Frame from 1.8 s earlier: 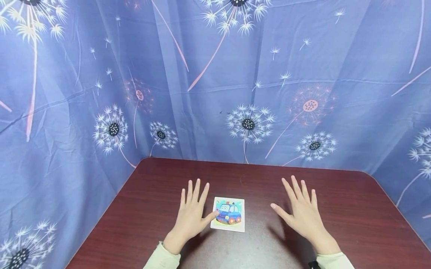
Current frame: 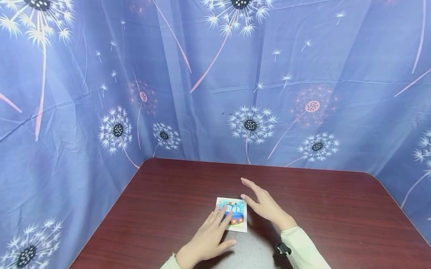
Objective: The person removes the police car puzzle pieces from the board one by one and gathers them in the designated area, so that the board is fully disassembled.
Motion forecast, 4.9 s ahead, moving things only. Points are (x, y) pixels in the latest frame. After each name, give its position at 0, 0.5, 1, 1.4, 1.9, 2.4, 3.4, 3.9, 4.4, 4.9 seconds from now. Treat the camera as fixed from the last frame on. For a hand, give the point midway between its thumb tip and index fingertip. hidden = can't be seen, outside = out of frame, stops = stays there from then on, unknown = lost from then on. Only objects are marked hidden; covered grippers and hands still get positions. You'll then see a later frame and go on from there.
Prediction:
turquoise corner puzzle piece: (222, 203) (222, 203) (222, 203) (222, 203) (222, 203) (223, 204) (224, 203) (223, 203) (224, 202) (232, 195)
right hand: (244, 188) (234, 191) (228, 198) (227, 200) (225, 203) (225, 204) (226, 204) (226, 203) (225, 199) (235, 193)

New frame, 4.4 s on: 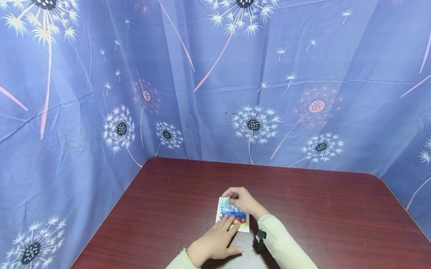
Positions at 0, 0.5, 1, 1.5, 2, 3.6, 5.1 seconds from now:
turquoise corner puzzle piece: (226, 202) (235, 195) (253, 194) (266, 201) (269, 203) (268, 203) hidden
right hand: (228, 199) (238, 193) (256, 192) (269, 198) (272, 200) (271, 201) (239, 200)

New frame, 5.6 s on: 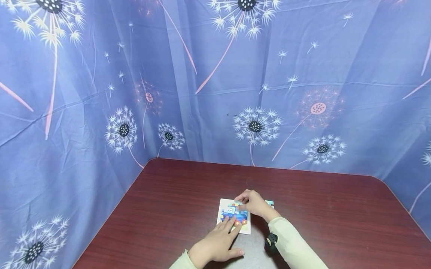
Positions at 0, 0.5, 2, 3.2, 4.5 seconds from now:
puzzle piece with red siren light: (235, 205) (236, 205) (236, 205) (239, 201) (268, 196)
right hand: (238, 205) (238, 207) (240, 205) (244, 200) (272, 193)

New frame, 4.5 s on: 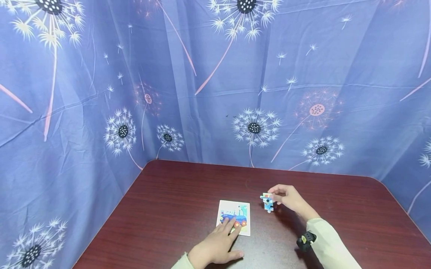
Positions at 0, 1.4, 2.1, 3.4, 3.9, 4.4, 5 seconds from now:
puzzle piece with red siren light: (267, 197) (285, 206) stops
right hand: (271, 195) (289, 205) (288, 206) (288, 203) (281, 199) (266, 194) (247, 200)

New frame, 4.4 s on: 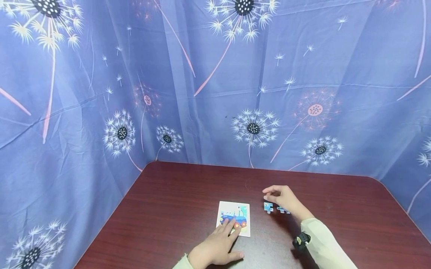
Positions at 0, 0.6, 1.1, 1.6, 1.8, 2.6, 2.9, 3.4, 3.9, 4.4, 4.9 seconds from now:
right hand: (266, 195) (247, 201) (244, 208) (244, 211) (243, 211) (242, 213) (242, 214) (243, 213) (244, 208) (246, 204) (249, 200)

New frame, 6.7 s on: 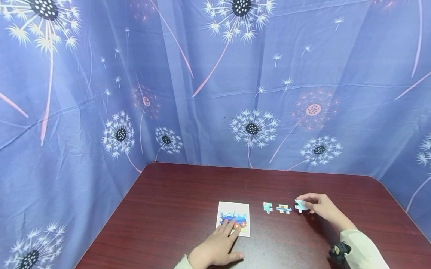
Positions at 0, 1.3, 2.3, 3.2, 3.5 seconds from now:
right hand: (302, 201) (305, 208) (304, 207) (274, 196) (265, 196)

